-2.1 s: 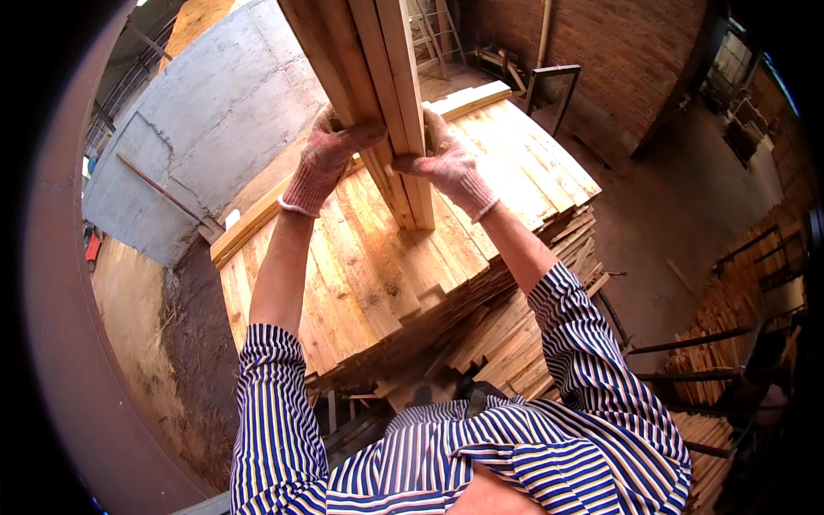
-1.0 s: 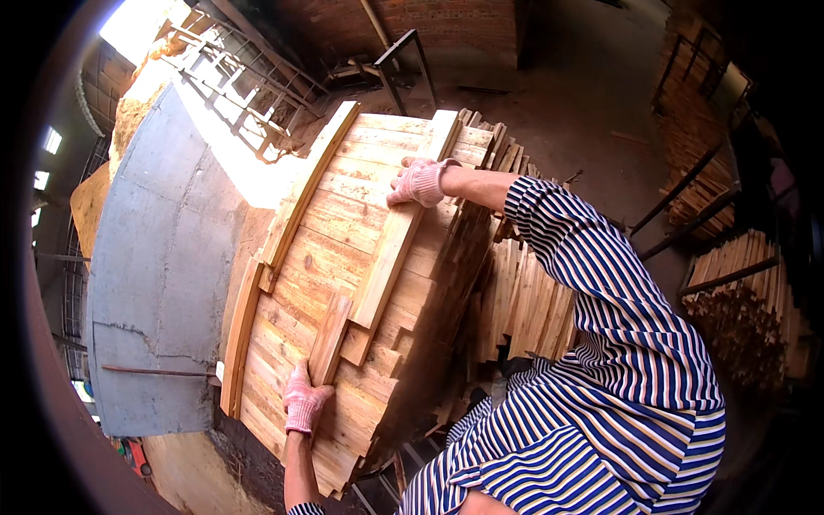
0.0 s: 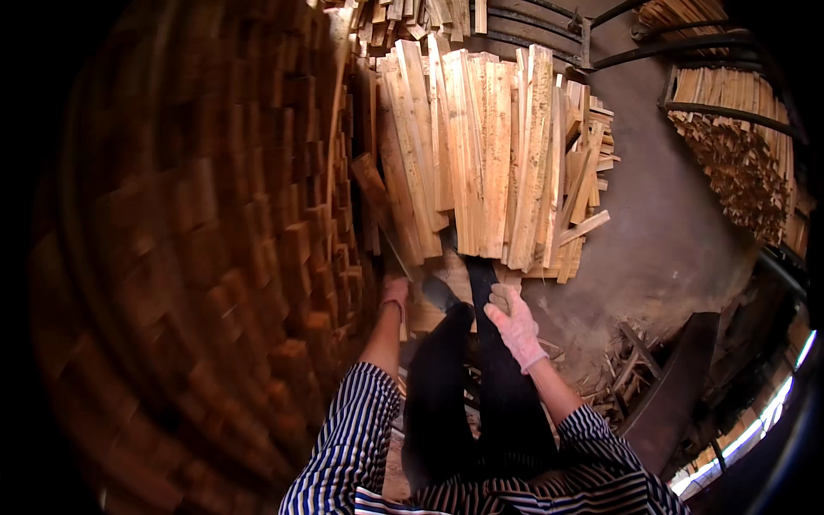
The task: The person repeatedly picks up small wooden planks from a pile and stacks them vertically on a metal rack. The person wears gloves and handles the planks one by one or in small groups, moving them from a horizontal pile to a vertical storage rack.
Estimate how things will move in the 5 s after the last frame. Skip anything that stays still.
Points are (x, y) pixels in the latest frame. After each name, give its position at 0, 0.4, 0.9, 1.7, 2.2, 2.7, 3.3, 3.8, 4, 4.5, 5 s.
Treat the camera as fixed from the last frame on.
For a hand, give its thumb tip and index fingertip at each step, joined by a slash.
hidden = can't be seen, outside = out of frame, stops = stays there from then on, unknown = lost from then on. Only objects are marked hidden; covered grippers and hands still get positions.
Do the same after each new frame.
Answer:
single brown wooden plank: (382, 212) (392, 213) (405, 244) (459, 162) (462, 158) hidden hidden hidden hidden hidden hidden
bundle of speckled wooden planks: (476, 154) (476, 154) (505, 143) (508, 137) (513, 126) (509, 132) (525, 180) hidden hidden (464, 363) hidden
left hand: (407, 275)/(401, 271) (398, 262)/(392, 264) (436, 294)/(423, 289) (461, 226)/(461, 228) (477, 232)/(478, 234) (478, 211)/(482, 216) (471, 245)/(483, 245) (515, 341)/(524, 320) (489, 357)/(513, 329) (432, 238)/(461, 238) (672, 505)/(592, 261)
right hand: (485, 307)/(492, 285) (462, 284)/(473, 262) (509, 195)/(553, 174) (476, 212)/(519, 178) (503, 200)/(511, 183) (509, 209)/(524, 181) (530, 251)/(521, 234) (584, 332)/(561, 284) (589, 321)/(554, 318) (507, 239)/(492, 254) (730, 403)/(690, 253)

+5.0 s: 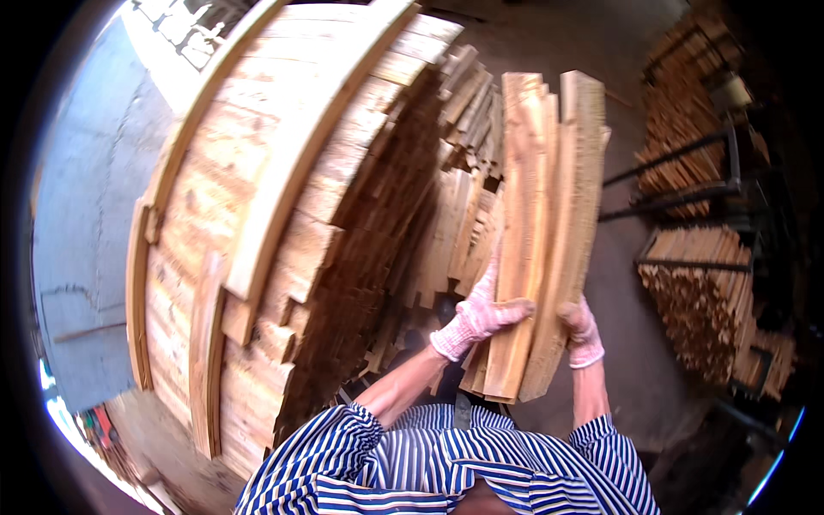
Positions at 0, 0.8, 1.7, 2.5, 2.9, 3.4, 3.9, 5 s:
reddish wooden spacer plank: (206, 354) (206, 354) (209, 398) (172, 469) stops
bundle of speckled wooden planks: (541, 238) (157, 366) (172, 360) (171, 369) (174, 342) (182, 367) (185, 375) (183, 388)
left hand: (533, 313)/(503, 248) (113, 352)/(124, 339) (231, 437)/(204, 419) (129, 377)/(143, 360) (145, 337)/(150, 347) (134, 384)/(144, 377) (171, 388)/(161, 396) (160, 387)/(157, 381)
right hand: (565, 316)/(553, 281) (119, 352)/(132, 334) (140, 343)/(135, 264) (146, 389)/(119, 339) (142, 323)/(112, 276) (152, 345)/(143, 287) (156, 370)/(139, 312) (155, 332)/(135, 296)

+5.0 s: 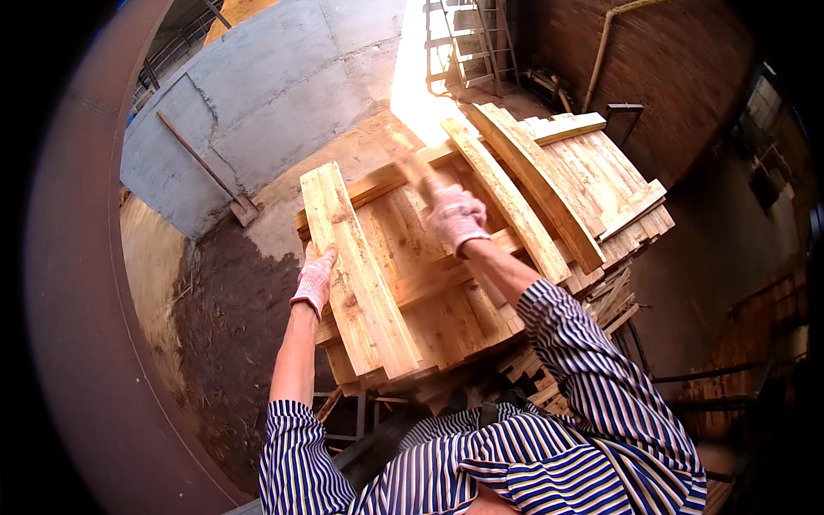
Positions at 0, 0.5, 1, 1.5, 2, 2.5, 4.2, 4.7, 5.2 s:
bundle of speckled wooden planks: (358, 273) (362, 278) (347, 286) (389, 262) (357, 280) (381, 265) (363, 252) stops
left hand: (324, 251)/(308, 246) (320, 256)/(308, 249) (325, 256)/(313, 251) (324, 251)/(313, 245) (311, 261)/(306, 254) (320, 255)/(303, 249) (484, 395)/(475, 396) (539, 392)/(526, 389) (544, 404)/(535, 407)
right hand: (414, 220)/(420, 185) (483, 182)/(489, 175) (457, 209)/(461, 188) (524, 162)/(528, 142) (526, 179)/(536, 150) (406, 233)/(417, 206) (554, 414)/(557, 420) (567, 408)/(574, 420) (562, 403)/(566, 415)

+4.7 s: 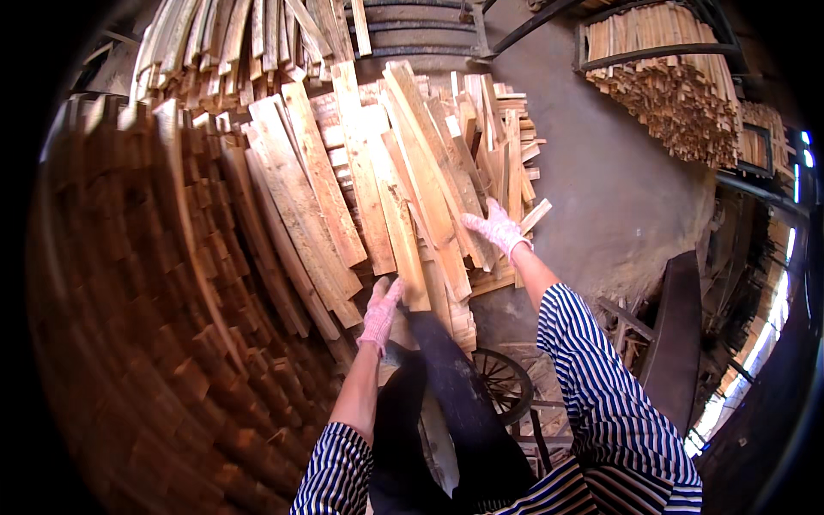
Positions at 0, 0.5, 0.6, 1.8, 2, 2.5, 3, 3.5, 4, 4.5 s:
bundle of yellowish wooden planks: (415, 187) (418, 196) (415, 209) (466, 407) (399, 358) (453, 381) hidden outside outside outside
left hand: (402, 280)/(389, 278) (432, 260)/(430, 259) (444, 276)/(433, 263) (498, 479)/(476, 454) (388, 395)/(411, 369) (490, 499)/(432, 439) unknown
right hand: (462, 220)/(491, 199) (446, 232)/(473, 210) (447, 238)/(457, 216) (513, 455)/(494, 415) (419, 380)/(407, 369) outside/(498, 401) unknown

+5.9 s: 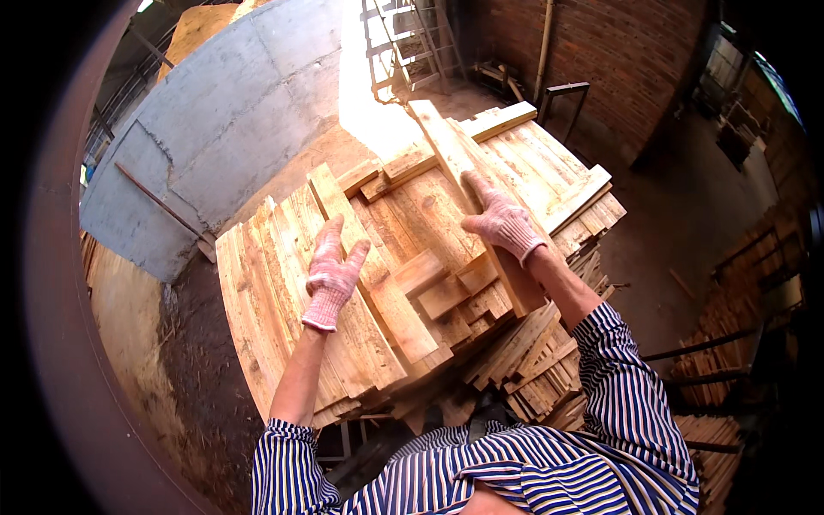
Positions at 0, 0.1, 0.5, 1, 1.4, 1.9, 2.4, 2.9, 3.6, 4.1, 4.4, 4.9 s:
bundle of yellowish wooden planks: (431, 238) (505, 187) (463, 208) (401, 260) (371, 252) stops
bundle of pale wooden planks: (535, 339) (535, 339) (535, 339) (535, 339) (535, 339) (535, 339) (535, 350) (544, 350) (544, 381) (555, 383) (596, 347) (539, 234)
left hand: (369, 241)/(340, 214) (337, 241)/(306, 223) (242, 318)/(252, 319) (232, 322)/(248, 320) (348, 428)/(351, 435) (489, 356)/(479, 360) (500, 357)/(494, 362) (510, 361)/(508, 365) (517, 391)/(501, 393) (541, 393)/(528, 395) (580, 395)/(571, 370) (509, 273)/(524, 251)
right hand: (473, 219)/(474, 172) (507, 207)/(502, 164) (462, 223)/(462, 186) (396, 241)/(405, 218) (588, 358)/(585, 362) (529, 357)/(547, 355) (531, 374)/(547, 383) (532, 360)/(536, 362) (524, 395)/(529, 399) (538, 404)/(536, 396) (578, 394)/(591, 381) (608, 256)/(586, 220)

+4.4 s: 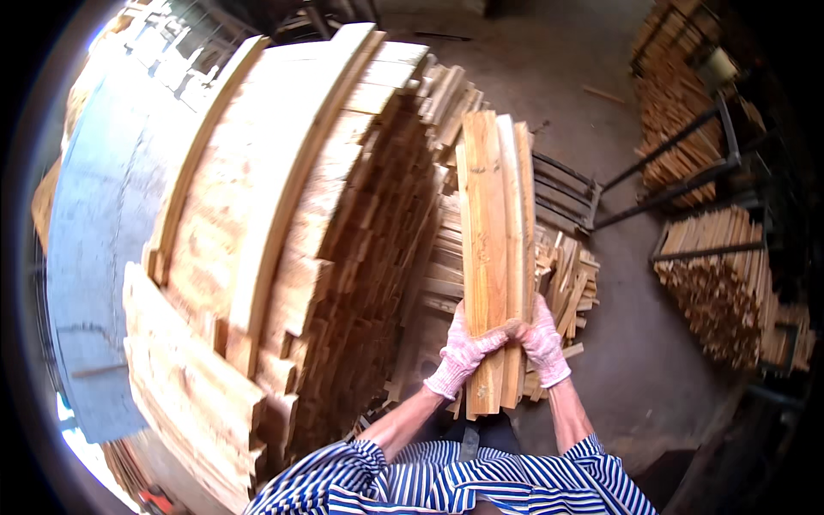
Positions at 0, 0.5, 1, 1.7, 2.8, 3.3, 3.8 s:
bundle of pale wooden planks: (496, 257) (185, 257) (175, 384) (181, 383) (161, 357) (158, 323) (176, 316)
left hand: (513, 333)/(489, 297) (172, 360)/(205, 282) (143, 426)/(151, 377) (153, 411)/(157, 367) (132, 389)/(138, 336) (128, 324)/(149, 296) (132, 314)/(154, 280)
right hand: (512, 330)/(531, 289) (216, 224)/(237, 157) (226, 147)/(228, 118) (181, 292)/(183, 266) (153, 287)/(161, 265) (136, 372)/(133, 280) (175, 343)/(154, 271)

